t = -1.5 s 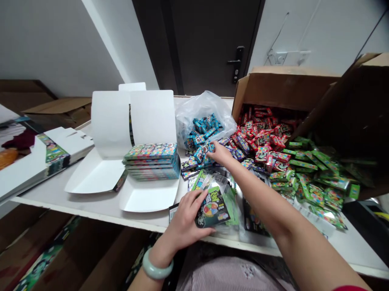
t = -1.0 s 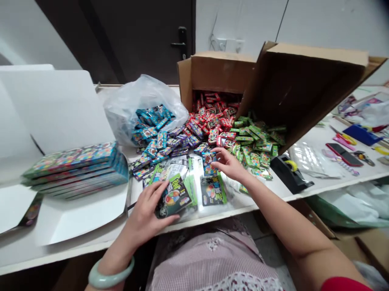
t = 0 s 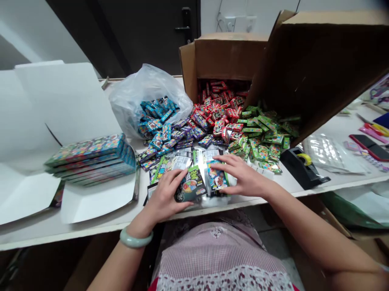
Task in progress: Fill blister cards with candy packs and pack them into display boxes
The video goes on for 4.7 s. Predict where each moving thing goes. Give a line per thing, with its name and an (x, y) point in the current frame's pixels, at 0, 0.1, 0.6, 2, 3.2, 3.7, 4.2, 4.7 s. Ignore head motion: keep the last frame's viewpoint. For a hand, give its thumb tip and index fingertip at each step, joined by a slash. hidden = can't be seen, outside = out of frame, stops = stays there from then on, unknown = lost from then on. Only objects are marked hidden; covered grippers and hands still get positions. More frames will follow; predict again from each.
black and green printed sleeve box: (188, 185) (190, 186) (189, 189) (201, 219) (197, 215) (189, 222) (191, 224) (197, 217)
blue candy pack: (217, 176) (214, 181) (220, 174) (200, 188) (195, 188) (187, 194) (189, 194) (193, 189)
left hand: (189, 200)/(188, 170) (192, 202)/(191, 171) (192, 208)/(192, 173) (193, 206)/(187, 184) (188, 185)/(185, 185) (178, 193)/(179, 195) (182, 200)/(182, 197) (183, 196)/(186, 190)
right hand: (222, 188)/(211, 167) (223, 193)/(208, 173) (224, 187)/(211, 166) (207, 195)/(200, 190) (197, 186)/(201, 184) (198, 199)/(193, 194) (202, 195)/(198, 195) (204, 192)/(200, 192)

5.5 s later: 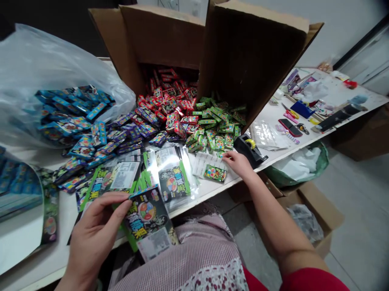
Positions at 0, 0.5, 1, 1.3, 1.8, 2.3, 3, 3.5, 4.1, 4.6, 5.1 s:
black and green printed sleeve box: (150, 223) (156, 226) (151, 234) (150, 235) (141, 240) outside outside stops
blue candy pack: (143, 191) (151, 194) (146, 201) (142, 205) (135, 215) outside hidden hidden hidden hidden hidden
black and green printed sleeve box: hidden hidden (161, 171) (161, 171) (161, 171) (161, 171) (171, 182) (152, 176) (133, 194) (137, 187) (140, 218)
left hand: (130, 202)/(127, 200) (138, 204)/(135, 203) (128, 208)/(131, 208) (141, 205)/(130, 206) (100, 267)/(116, 237) outside (175, 205)/(161, 178) (138, 178)/(147, 172) (121, 188)/(125, 177) (136, 203)/(140, 201) (115, 188)/(122, 180)
right hand: (223, 159)/(222, 160) (194, 169)/(196, 171) (139, 196)/(148, 198) (137, 197)/(146, 198) (133, 203)/(139, 206) (70, 238)/(87, 231) (164, 180)/(159, 157) (158, 170)/(157, 166) (154, 179)/(155, 154) (148, 194)/(152, 184) (154, 232)/(157, 223)

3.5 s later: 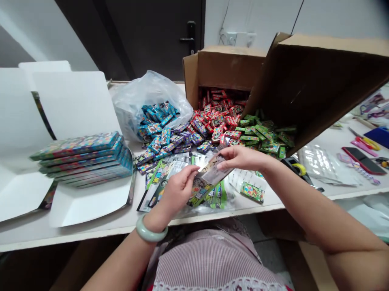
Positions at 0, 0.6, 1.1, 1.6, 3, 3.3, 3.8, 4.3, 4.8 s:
black and green printed sleeve box: (210, 174) (195, 183) (195, 179) (196, 204) (194, 230) (193, 235) (194, 232) (197, 233) (203, 228)
left hand: (196, 173)/(202, 170) (185, 177)/(187, 170) (191, 192)/(192, 192) (183, 176)/(185, 172) (189, 189)/(187, 190) (187, 197)/(188, 200) (190, 196)/(187, 199) (189, 206)/(190, 202) (193, 200)/(195, 200)
right hand: (215, 170)/(211, 167) (211, 177)/(211, 157) (201, 188)/(203, 181) (200, 221)/(201, 215) (202, 190)/(206, 188) (205, 196)/(207, 199) (208, 194)/(208, 197) (210, 204)/(209, 202) (214, 199)/(213, 200)

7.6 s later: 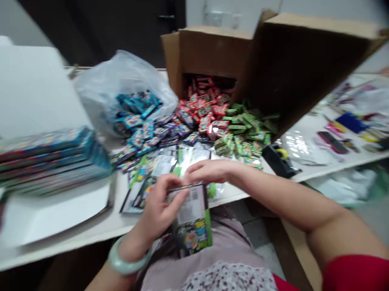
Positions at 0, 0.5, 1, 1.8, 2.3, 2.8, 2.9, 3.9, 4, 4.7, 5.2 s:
black and green printed sleeve box: (191, 219) (182, 193) (177, 178) (169, 181) (171, 184) (179, 187) (178, 188) (180, 192) stops
green candy pack: hidden (253, 159) (260, 158) (201, 169) (200, 176) (203, 175) (203, 176) (206, 184) stops
right hand: (180, 186)/(183, 186) (259, 160)/(255, 157) (266, 159)/(266, 156) (209, 183)/(195, 162) (203, 189)/(191, 167) (206, 186)/(192, 166) (206, 187)/(192, 167) (209, 197)/(200, 178) (209, 198)/(199, 178) (213, 197)/(195, 176) (212, 200)/(194, 170)

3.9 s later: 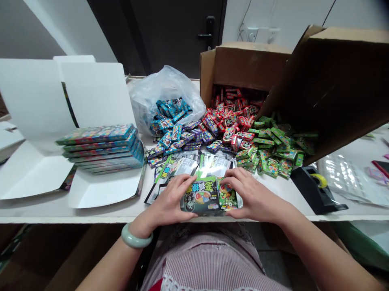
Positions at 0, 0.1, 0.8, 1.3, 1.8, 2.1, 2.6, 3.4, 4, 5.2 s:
black and green printed sleeve box: (199, 196) (200, 196) (200, 197) (200, 198) (201, 198) (204, 196) (193, 186) (186, 188) (190, 186) (177, 183)
red candy pack: hidden hidden hidden hidden hidden hidden (236, 139) (222, 171) (222, 173) hidden
left hand: (194, 215)/(198, 177) (193, 215)/(198, 178) (192, 214)/(198, 178) (193, 215)/(201, 181) (195, 217)/(200, 181) (199, 212)/(200, 176) (191, 199)/(190, 170) (184, 202)/(182, 172) (189, 203)/(188, 171) (179, 197)/(175, 167)
right hand: (229, 209)/(222, 188) (229, 210)/(221, 188) (232, 211)/(217, 185) (231, 213)/(216, 178) (224, 219)/(214, 183) (222, 194)/(217, 181) (231, 142)/(236, 137) (227, 169)/(224, 159) (226, 186)/(218, 162) (216, 144)/(211, 140)

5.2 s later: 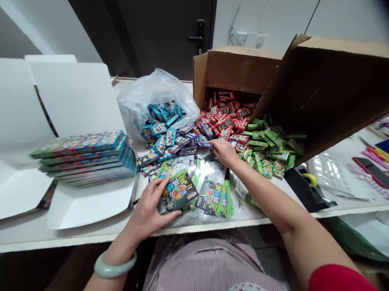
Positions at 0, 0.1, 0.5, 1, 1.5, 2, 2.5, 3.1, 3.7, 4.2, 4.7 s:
black and green printed sleeve box: (175, 192) (172, 193) (186, 195) (197, 199) (170, 200) (161, 196) (174, 190) (186, 195) (197, 197) (196, 196) (201, 226)
purple candy pack: (208, 145) (216, 142) (221, 175) (218, 194) hidden hidden hidden hidden hidden hidden hidden
blue candy pack: hidden hidden (171, 139) (171, 139) (171, 139) (169, 135) (215, 161) (225, 177) (221, 190) (211, 185) (204, 187)
left hand: (178, 208)/(172, 176) (175, 207)/(168, 177) (186, 211)/(183, 179) (195, 217)/(191, 183) (176, 219)/(165, 181) (165, 215)/(152, 181) (177, 206)/(168, 175) (187, 210)/(182, 178) (197, 214)/(194, 181) (200, 211)/(190, 180) (193, 210)/(183, 183)
right hand: (213, 149)/(207, 145) (217, 148)/(213, 143) (225, 168)/(225, 161) (212, 185)/(209, 176) (197, 157)/(194, 159) (168, 132)/(170, 128) (212, 166)/(215, 163) (226, 181)/(228, 172) (226, 191)/(220, 174) (212, 193)/(207, 180) (217, 197)/(223, 183)

